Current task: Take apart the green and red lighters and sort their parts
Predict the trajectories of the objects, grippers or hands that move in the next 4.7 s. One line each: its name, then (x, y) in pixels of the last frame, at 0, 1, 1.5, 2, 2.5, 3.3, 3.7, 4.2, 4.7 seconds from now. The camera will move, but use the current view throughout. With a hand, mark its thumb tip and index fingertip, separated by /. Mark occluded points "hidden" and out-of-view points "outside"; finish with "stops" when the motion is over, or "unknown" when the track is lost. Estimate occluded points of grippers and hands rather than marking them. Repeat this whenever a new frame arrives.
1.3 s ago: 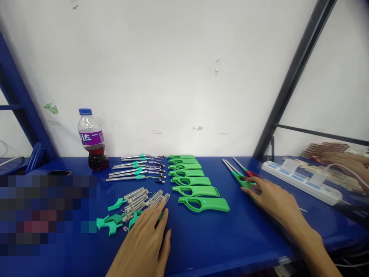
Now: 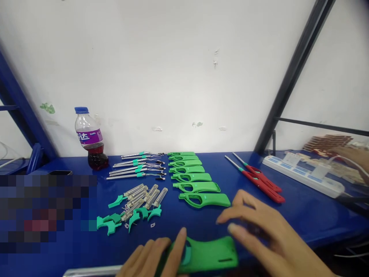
small purple-handled screwdriver: hidden (233, 198) (231, 202) (231, 203) (228, 204) (221, 202) (217, 201) (227, 210) (227, 211)
right hand: (227, 228)/(219, 229) (216, 189)/(219, 212) (217, 196)/(234, 158) (219, 201)/(212, 188) (214, 205)/(232, 194) (214, 204)/(215, 196) (218, 201)/(215, 195) (223, 210)/(222, 199) (215, 209)/(222, 202)

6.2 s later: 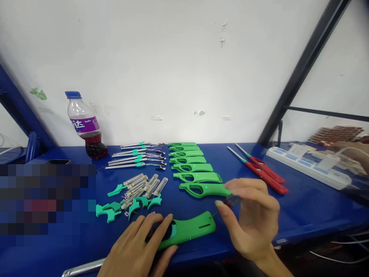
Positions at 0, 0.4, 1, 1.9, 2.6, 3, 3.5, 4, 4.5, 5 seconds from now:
small purple-handled screwdriver: (231, 201) (232, 205) (226, 197) (223, 197) (219, 198) (217, 205) (219, 198) (218, 196) (220, 191) (217, 193)
right hand: (220, 200)/(233, 190) (223, 205)/(237, 200) (220, 201)/(229, 188) (220, 203)/(226, 189) (216, 202)/(221, 186) (208, 206)/(213, 194) (211, 204)/(222, 183) (212, 200)/(222, 183) (215, 201)/(225, 179) (209, 201)/(219, 180)

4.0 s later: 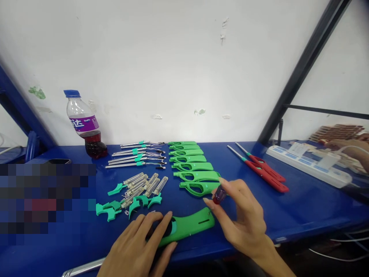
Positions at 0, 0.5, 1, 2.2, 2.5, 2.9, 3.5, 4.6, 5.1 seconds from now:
small purple-handled screwdriver: (219, 194) (221, 190) (218, 192) (220, 197) (222, 192) (227, 198) (218, 203) (155, 185) (166, 183)
right hand: (213, 198)/(224, 182) (216, 200)/(226, 177) (210, 200)/(220, 178) (211, 204)/(218, 183) (212, 203)/(221, 173) (220, 195)/(205, 188) (207, 206)/(209, 211) (151, 192)/(153, 189) (163, 187)/(166, 195)

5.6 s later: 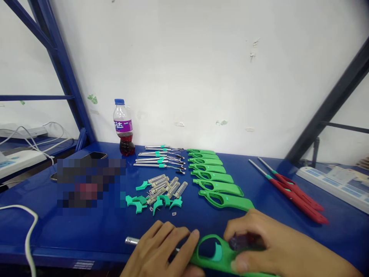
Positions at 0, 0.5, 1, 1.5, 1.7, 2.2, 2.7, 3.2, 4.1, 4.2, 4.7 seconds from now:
green lighter body: (226, 258) (222, 249) (215, 241) (212, 242) (210, 240) (210, 239) (211, 242) (217, 239) (219, 240) (218, 240) (216, 240)
small purple-handled screwdriver: (242, 243) (243, 245) (238, 257) (227, 264) (217, 254) (219, 254) (238, 241) (279, 249) (243, 248) (244, 249) (248, 245)
green lighter casing half: hidden hidden hidden hidden hidden hidden (219, 221) (261, 229) (288, 239) stops
teal lighter trigger: (217, 252) (210, 245) (202, 238) (204, 240) (203, 238) (202, 237) (202, 237) (204, 236) (207, 237) (198, 229) (180, 223)
metal lighter nozzle tube with wires: (135, 242) (138, 230) (116, 253) (128, 240) (129, 238) (126, 237) (127, 237) (133, 235) (138, 243) (126, 242) (163, 236)
left hand: (198, 264)/(199, 239) (184, 245)/(193, 237) (174, 244)/(183, 236) (177, 235)/(188, 230) (177, 232)/(185, 234) (171, 231)/(178, 236) (172, 233)/(179, 234) (181, 231)/(191, 230) (182, 232)/(194, 229) (173, 226)/(182, 224) (161, 224)/(166, 218)
right hand: (232, 267)/(228, 252) (226, 270)/(222, 242) (233, 243)/(212, 231) (205, 262)/(198, 233) (194, 256)/(196, 232) (197, 248)/(201, 233) (209, 225)/(213, 217) (251, 235)/(250, 222) (224, 229)/(216, 225) (224, 229)/(216, 225) (227, 231)/(217, 230)

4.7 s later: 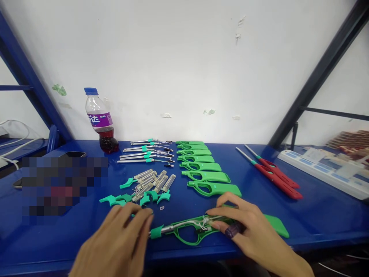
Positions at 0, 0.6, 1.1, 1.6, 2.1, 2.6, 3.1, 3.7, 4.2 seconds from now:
small purple-handled screwdriver: (233, 230) (233, 227) (233, 231) (236, 225) (257, 219) (233, 264) (230, 240) (211, 222) (228, 240)
teal lighter trigger: (162, 221) (140, 216) (140, 216) (140, 216) (140, 216) (140, 216) (140, 216) (140, 216) hidden
clear lighter fuel tank: (214, 219) (215, 220) (214, 218) (215, 211) (231, 199) (203, 232) (202, 216) (188, 206) (190, 206)
metal lighter nozzle tube with wires: (149, 234) (113, 261) (120, 237) (126, 232) (125, 233) (132, 233) (141, 231) (141, 231) (115, 236)
left hand: (145, 222)/(152, 215) (174, 227)/(186, 225) (171, 219)/(183, 222) (170, 220)/(185, 222) (166, 220)/(183, 218) (173, 237)/(188, 232) (140, 212)/(145, 209) (126, 214)/(144, 207) (143, 238)/(172, 221)
right hand: (214, 219)/(205, 219) (225, 217)/(205, 217) (231, 220)/(206, 216) (238, 212)/(213, 207) (241, 202)/(229, 196) (215, 236)/(199, 226) (208, 221)/(200, 214) (198, 212)/(194, 216) (215, 230)/(206, 218)

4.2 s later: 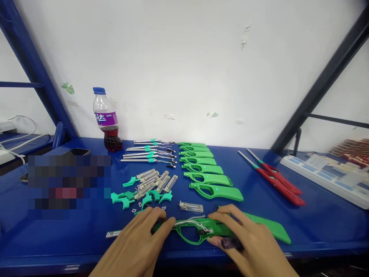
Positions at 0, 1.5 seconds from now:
metal lighter nozzle tube with wires: (118, 233) (96, 242)
left hand: (146, 236)/(174, 221) (150, 219)/(170, 209)

